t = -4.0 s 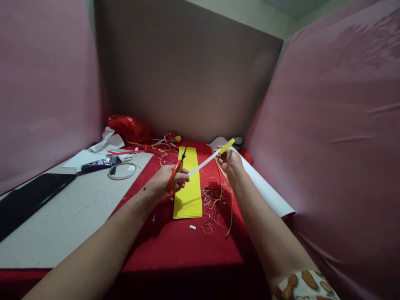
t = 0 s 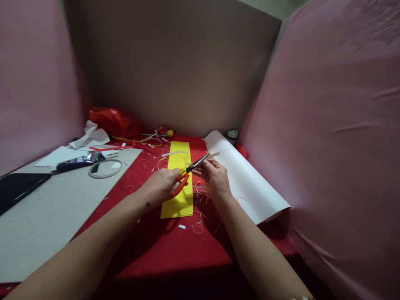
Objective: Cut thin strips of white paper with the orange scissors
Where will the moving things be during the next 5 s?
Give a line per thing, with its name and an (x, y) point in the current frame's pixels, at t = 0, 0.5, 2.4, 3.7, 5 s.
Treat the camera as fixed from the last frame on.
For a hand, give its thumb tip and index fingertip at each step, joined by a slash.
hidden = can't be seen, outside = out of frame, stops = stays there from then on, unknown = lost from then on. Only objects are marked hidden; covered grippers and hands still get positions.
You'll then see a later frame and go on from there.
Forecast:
orange-handled scissors: (187, 171) (174, 154) (171, 156) (178, 163) (180, 167)
long white and yellow paper strip: (209, 157) (206, 159) (195, 161) (204, 161) (208, 163)
left hand: (182, 178)/(177, 182) (180, 168)/(178, 168) (183, 174)/(176, 168) (183, 184)/(181, 177) (183, 188)/(180, 183)

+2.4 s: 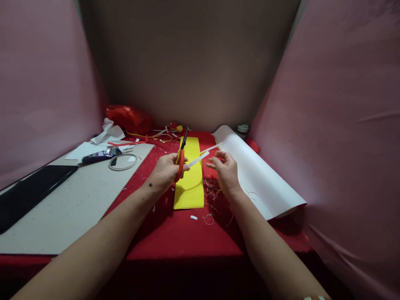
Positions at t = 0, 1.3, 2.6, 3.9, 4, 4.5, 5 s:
orange-handled scissors: (182, 150) (189, 157) (190, 160) (193, 173) stops
long white and yellow paper strip: (205, 154) (215, 155) (218, 156) stops
left hand: (194, 167)/(187, 161) (194, 177)/(192, 171) (194, 180)/(191, 176) (192, 184)/(185, 186) (191, 185)/(185, 186) (192, 183)/(186, 186) (192, 181)/(186, 187)

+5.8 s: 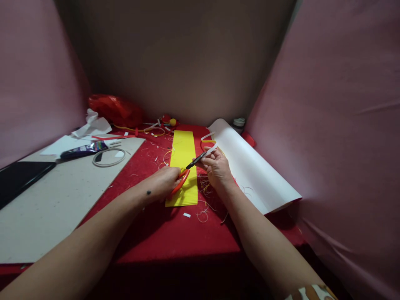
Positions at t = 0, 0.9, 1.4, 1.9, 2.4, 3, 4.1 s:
orange-handled scissors: hidden (187, 169) (187, 168) (187, 169) (188, 167) (176, 147) (185, 165)
right hand: (201, 158)/(207, 148) (199, 160)/(205, 149) (196, 162)/(202, 150) (197, 162)/(203, 151) (193, 165)/(198, 152) (193, 162)/(199, 152) (200, 158)/(205, 147)

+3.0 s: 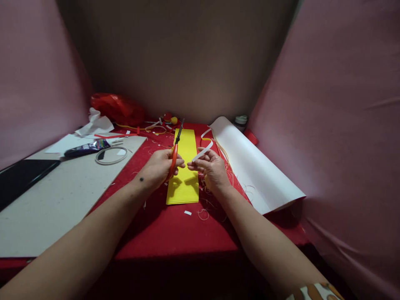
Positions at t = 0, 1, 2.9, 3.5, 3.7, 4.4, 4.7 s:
orange-handled scissors: (176, 145) (186, 163) (188, 165) (183, 151) (182, 146) (182, 149) (183, 150)
left hand: (186, 162)/(181, 161) (185, 170)/(179, 178) (184, 176)/(180, 182) unknown
right hand: (194, 160)/(200, 150) (201, 156)/(206, 145) (199, 159)/(202, 147) (197, 157)/(205, 145) (193, 160)/(200, 147) (196, 159)/(200, 147) (200, 158)/(204, 146)

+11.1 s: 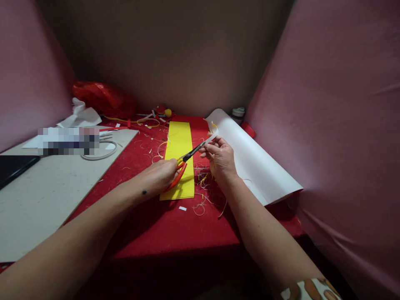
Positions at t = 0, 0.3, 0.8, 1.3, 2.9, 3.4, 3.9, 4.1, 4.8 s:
orange-handled scissors: (184, 160) (183, 159) (184, 159) (185, 159) hidden (185, 160) (185, 160) (185, 160) (171, 142)
long white and yellow paper strip: (214, 136) (212, 135) (212, 136) (215, 136) (219, 129) (223, 130) (221, 130) (220, 129) (211, 140)

